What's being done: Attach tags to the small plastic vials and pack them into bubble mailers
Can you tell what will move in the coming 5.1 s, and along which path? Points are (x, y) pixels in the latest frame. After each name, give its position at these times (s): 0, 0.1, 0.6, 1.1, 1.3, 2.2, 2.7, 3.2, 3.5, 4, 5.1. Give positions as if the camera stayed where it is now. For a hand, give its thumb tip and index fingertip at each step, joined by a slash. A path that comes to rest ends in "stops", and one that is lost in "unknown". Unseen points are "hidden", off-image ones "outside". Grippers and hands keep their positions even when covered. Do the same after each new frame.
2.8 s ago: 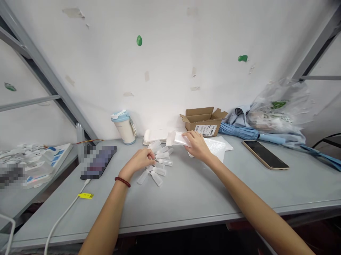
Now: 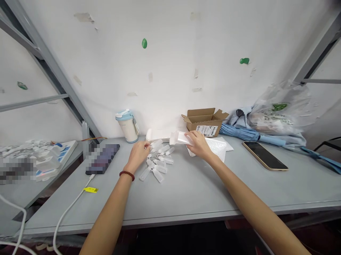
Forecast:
white bubble mailer: (201, 145) (202, 145) (203, 146) (201, 145) (197, 145) (199, 142) (199, 144) (199, 140) (216, 130) (211, 142) (208, 142)
left hand: (149, 147)/(151, 147) (149, 147)/(151, 148) (149, 149)/(149, 148) (151, 142)/(150, 145) (157, 143)/(156, 146) (169, 145)/(169, 145) (165, 143)/(164, 137) (172, 149)/(173, 151) (182, 140)/(182, 145) (195, 145)/(193, 152) (180, 135)/(175, 139)
right hand: (189, 144)/(184, 136) (189, 144)/(184, 137) (189, 144)/(184, 137) (188, 145)/(183, 138) (186, 147)/(180, 139) (177, 148)/(172, 140) (179, 146)/(173, 147) (181, 143)/(176, 145) (188, 138)/(182, 133) (213, 135)/(215, 134) (195, 138)/(196, 133)

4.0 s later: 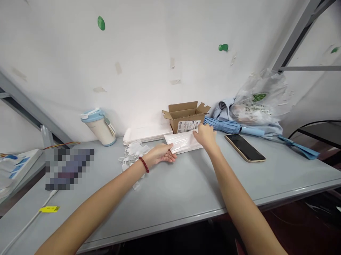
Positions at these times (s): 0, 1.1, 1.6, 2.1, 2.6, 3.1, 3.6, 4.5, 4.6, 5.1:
white bubble mailer: (147, 132) (147, 132) (146, 134) (139, 132) (145, 138) (150, 143) (167, 155) (167, 151) (171, 150) (175, 151)
left hand: (175, 144)/(173, 151) (160, 134)/(156, 138) (150, 134)/(151, 137) (144, 143)/(148, 139) (138, 144)/(140, 140) (128, 141)/(129, 138) (146, 150)/(147, 148) (143, 148)/(140, 155) (139, 147)/(137, 153) (123, 178)/(129, 170)
right hand: (194, 132)/(196, 129) (177, 136)/(177, 130) (166, 143)/(169, 137) (163, 143)/(165, 127) (169, 145)/(161, 137) (165, 150)/(151, 140) (157, 164)/(148, 142) (161, 155)/(156, 137) (163, 151)/(158, 136) (165, 151)/(160, 136)

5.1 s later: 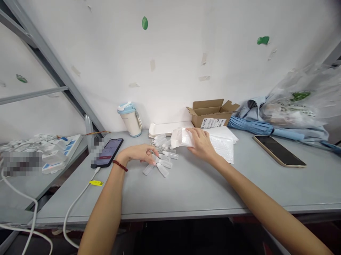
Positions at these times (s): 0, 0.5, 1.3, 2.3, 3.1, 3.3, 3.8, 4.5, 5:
white bubble mailer: (206, 145) (204, 146) (200, 148) (206, 144) (203, 147) (203, 147) (203, 150) (201, 146) (202, 145)
small plastic vial with tag: (161, 157) (161, 142) (170, 145) hidden hidden hidden hidden hidden hidden
small plastic vial with tag: hidden hidden hidden (166, 146) (172, 145) (167, 142) (176, 144) hidden hidden
left hand: (156, 164)/(158, 158) (160, 141)/(160, 140) (172, 147)/(171, 146) (163, 149)/(160, 153) (173, 143)/(172, 147) (167, 139)/(165, 142) (177, 143)/(177, 144) (168, 142)/(168, 143) (159, 160)/(160, 161)
right hand: (191, 145)/(186, 130) (189, 147)/(184, 133) (186, 150)/(181, 135) (191, 143)/(187, 130) (188, 146)/(183, 132) (188, 146)/(184, 132) (183, 150)/(178, 136) (188, 148)/(183, 133) (191, 146)/(186, 132)

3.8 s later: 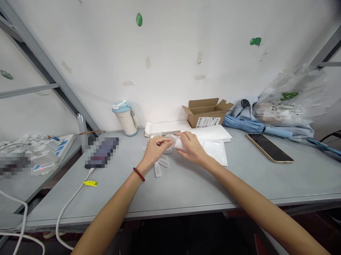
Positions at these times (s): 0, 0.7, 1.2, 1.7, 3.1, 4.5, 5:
white bubble mailer: (198, 148) (196, 145) (198, 143) (197, 145) (189, 148) (191, 138) (193, 139)
small plastic vial with tag: (146, 165) (146, 165) (146, 165) (159, 142) hidden hidden hidden
left hand: (173, 142)/(173, 142) (164, 141)/(164, 142) (155, 159)/(156, 160) (156, 139)/(154, 142) (172, 152)/(168, 151) (155, 130)/(158, 133) (166, 141)/(169, 137)
right hand: (179, 148)/(174, 135) (184, 146)/(179, 132) (186, 144)/(182, 131) (186, 146)/(180, 133) (176, 152)/(170, 142) (185, 140)/(178, 141) (186, 138)/(179, 139)

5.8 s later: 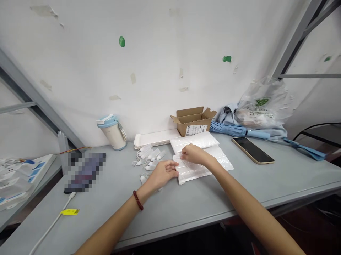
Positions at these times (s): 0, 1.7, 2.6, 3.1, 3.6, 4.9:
white bubble mailer: (204, 164) (215, 166) stops
white bubble mailer: (156, 137) (156, 137) (156, 137) (154, 133) (162, 141) (192, 152)
left hand: (180, 174)/(179, 165) (188, 146)/(188, 160) (148, 143)/(150, 143) (139, 138)/(142, 139) (158, 149)/(163, 148) (160, 165)/(158, 167)

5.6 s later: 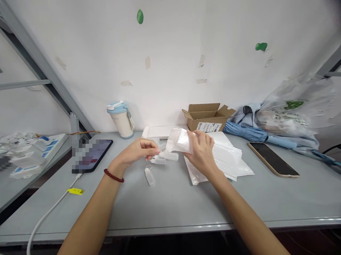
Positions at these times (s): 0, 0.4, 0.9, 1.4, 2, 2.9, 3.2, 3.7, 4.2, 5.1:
white bubble mailer: (207, 151) (202, 153) (202, 153) (200, 152) (201, 152) (207, 151) (207, 152) (204, 153) (203, 155) (200, 155)
small plastic vial with tag: (166, 154) (167, 146) hidden hidden hidden hidden hidden hidden hidden hidden
small plastic vial with tag: (150, 177) (150, 177) (150, 177) (144, 184) (166, 144) hidden hidden hidden hidden hidden
small plastic vial with tag: hidden hidden hidden hidden hidden (151, 143) (152, 144) (162, 144) (166, 145) hidden
left hand: (161, 151)/(157, 156) (165, 143)/(167, 145) (157, 148)/(153, 154) (153, 172)/(148, 174) (160, 142)/(159, 145) (143, 145)/(145, 141) (146, 143)/(146, 143) (159, 141)/(158, 141) (164, 142)/(163, 142) (164, 146)/(164, 143)
right hand: (188, 148)/(188, 132) (183, 150)/(181, 136) (186, 148)/(184, 135) (184, 147)/(183, 135) (183, 148)/(181, 136) (190, 145)/(188, 134) (189, 147)/(187, 136) (187, 149)/(183, 138) (182, 150)/(179, 141) (180, 153)/(178, 144)

